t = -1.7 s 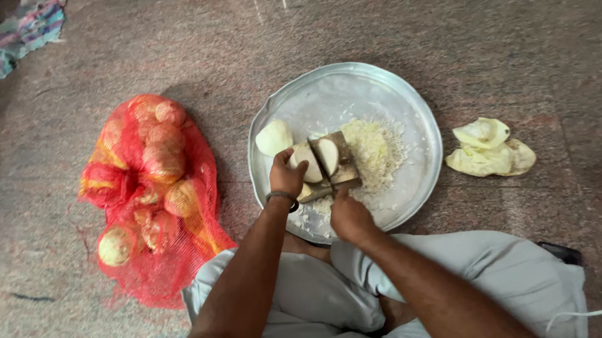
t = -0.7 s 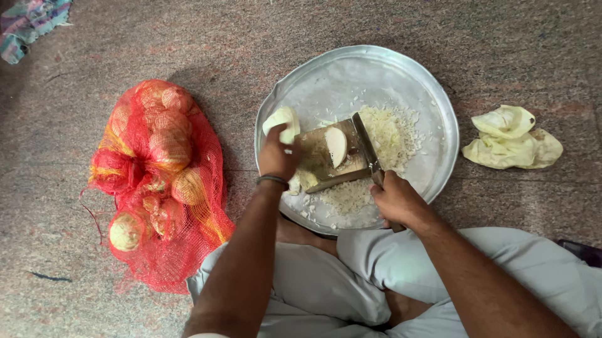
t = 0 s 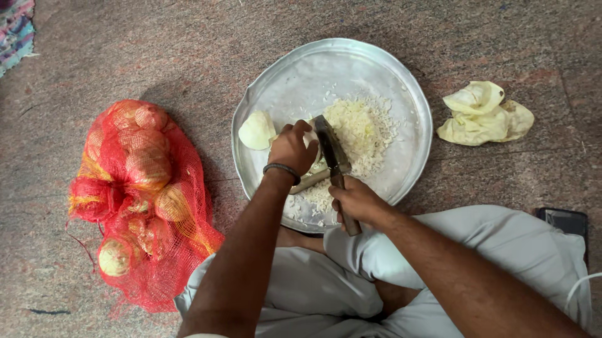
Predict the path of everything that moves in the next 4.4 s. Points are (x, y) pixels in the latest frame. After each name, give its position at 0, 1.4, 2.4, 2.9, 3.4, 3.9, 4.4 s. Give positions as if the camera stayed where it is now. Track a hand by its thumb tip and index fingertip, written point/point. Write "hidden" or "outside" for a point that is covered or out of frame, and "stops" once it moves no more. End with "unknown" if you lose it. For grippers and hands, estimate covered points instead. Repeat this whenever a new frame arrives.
kitchen knife with wooden handle: (335, 171) (330, 158) (339, 138) (355, 150) (344, 157) (340, 155) (335, 154)
peeled white onion wedge: (310, 143) (311, 142) (312, 141) (317, 144) (325, 144) stops
left hand: (315, 143)/(307, 129) (314, 142)/(308, 129) (306, 137)/(301, 122) (316, 156)/(304, 141) (313, 143)/(314, 133) stops
right hand: (329, 188)/(331, 193) (326, 181)/(335, 164) (342, 169)/(349, 169) (358, 175)/(373, 167) (353, 183)/(367, 174) (349, 181)/(364, 170) (347, 176)/(359, 165)

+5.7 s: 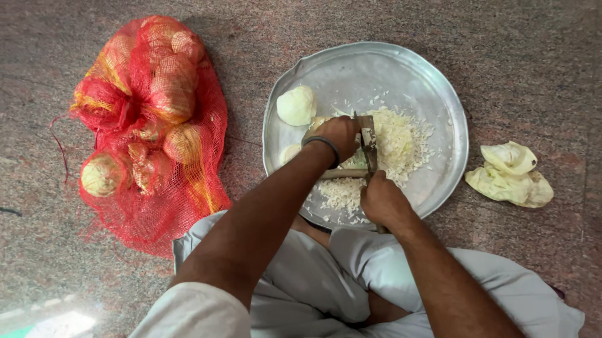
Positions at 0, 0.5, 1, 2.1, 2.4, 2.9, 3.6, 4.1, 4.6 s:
kitchen knife with wooden handle: (368, 161) (368, 163) (372, 167) (363, 170) (363, 169) (367, 172) (365, 169) (357, 173) (363, 162)
left hand: (353, 144)/(354, 136) (346, 148)/(346, 134) (346, 148)/(347, 132) (344, 146)/(342, 134) (345, 144)/(345, 137) (341, 148)/(337, 136) (344, 150)/(337, 139) (345, 150)/(338, 140) (346, 155)/(341, 138)
right hand: (362, 187)/(378, 183) (372, 187)/(384, 180) (368, 193)/(382, 187) (369, 194)/(381, 182) (367, 193)/(376, 185) (376, 204)/(390, 191) (364, 197)/(377, 186) (366, 195)/(379, 180) (368, 191)/(381, 185)

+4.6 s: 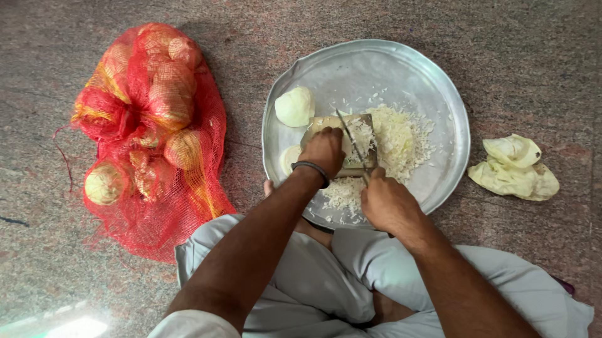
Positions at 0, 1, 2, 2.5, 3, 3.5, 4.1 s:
left hand: (343, 155)/(338, 137) (333, 149)/(333, 139) (338, 152)/(343, 127) (333, 149)/(333, 144) (336, 149)/(331, 144) (333, 159)/(332, 141) (338, 153)/(327, 142)

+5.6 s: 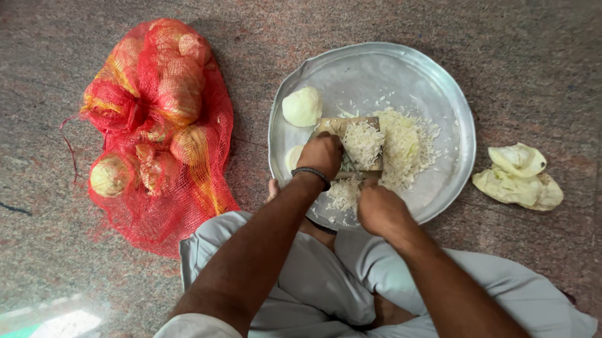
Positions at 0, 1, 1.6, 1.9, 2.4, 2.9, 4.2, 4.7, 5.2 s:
kitchen knife with wooden handle: (357, 172) (353, 171) (385, 166) (360, 173) (368, 172) (365, 173) (378, 162) (371, 162) (366, 166)
peeled white onion wedge: (294, 158) (294, 158) (300, 156) (303, 156) (300, 151) (347, 137) (362, 142) stops
left hand: (339, 150)/(337, 149) (335, 152)/(335, 152) (312, 172)/(292, 152) (308, 168)/(287, 151) (304, 159)/(286, 144) (348, 149)/(332, 125) (358, 152)/(355, 133) stops
right hand: (365, 199)/(376, 191) (357, 198)/(367, 195) (380, 189)/(386, 195) (361, 198)/(368, 201) (363, 193)/(364, 198) (360, 196)/(368, 186) (368, 189)/(381, 191) (365, 189)/(377, 188) (360, 186)/(372, 183)

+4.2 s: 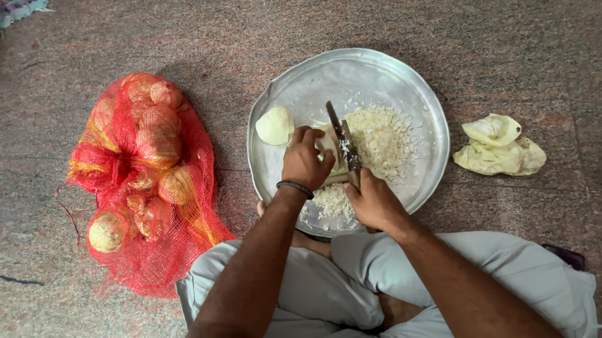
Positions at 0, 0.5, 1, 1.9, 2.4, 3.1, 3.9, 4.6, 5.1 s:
kitchen knife with wooden handle: (349, 158) (344, 159) (339, 164) (342, 161) (336, 159) (339, 168) (353, 135) (391, 119) (366, 145)
peeled white onion wedge: (325, 143) (322, 146) (322, 145) (330, 147) (329, 148) (330, 147) (333, 146) (334, 160) (325, 142)
left hand: (327, 152)/(320, 135) (329, 150)/(319, 135) (325, 150)/(316, 135) (325, 151)/(316, 134) (324, 151)/(314, 134) (323, 151)/(314, 133) (325, 148)/(320, 129) (320, 156)/(350, 149) (322, 147)/(315, 128)
right hand: (345, 185)/(359, 185) (343, 186)/(355, 183) (337, 185)/(349, 179) (343, 187)/(356, 184) (336, 184)/(350, 177) (341, 193)/(349, 188) (355, 166)/(362, 171) (377, 139)/(388, 144) (365, 162)/(371, 166)

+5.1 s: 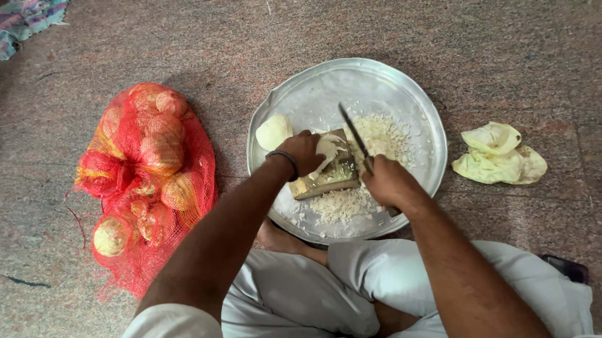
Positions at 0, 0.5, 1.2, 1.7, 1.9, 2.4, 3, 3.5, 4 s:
kitchen knife with wooden handle: (366, 156) (353, 158) (346, 167) (348, 166) (346, 157) (344, 167) (339, 168) (339, 168) (349, 154)
left hand: (323, 157)/(317, 139) (320, 144)/(327, 132) (318, 145)/(320, 136) (320, 145)/(321, 136) (320, 144)/(315, 127) (316, 142)/(316, 136) (318, 144)/(315, 137) (321, 147)/(319, 137) (329, 168)/(319, 129)
right hand: (364, 173)/(371, 177) (362, 192)/(373, 183) (347, 196)/(362, 178) (349, 193)/(360, 185) (357, 184)/(366, 178) (354, 195)/(364, 179) (341, 195)/(350, 185) (341, 192)/(354, 182) (353, 180)/(366, 174)

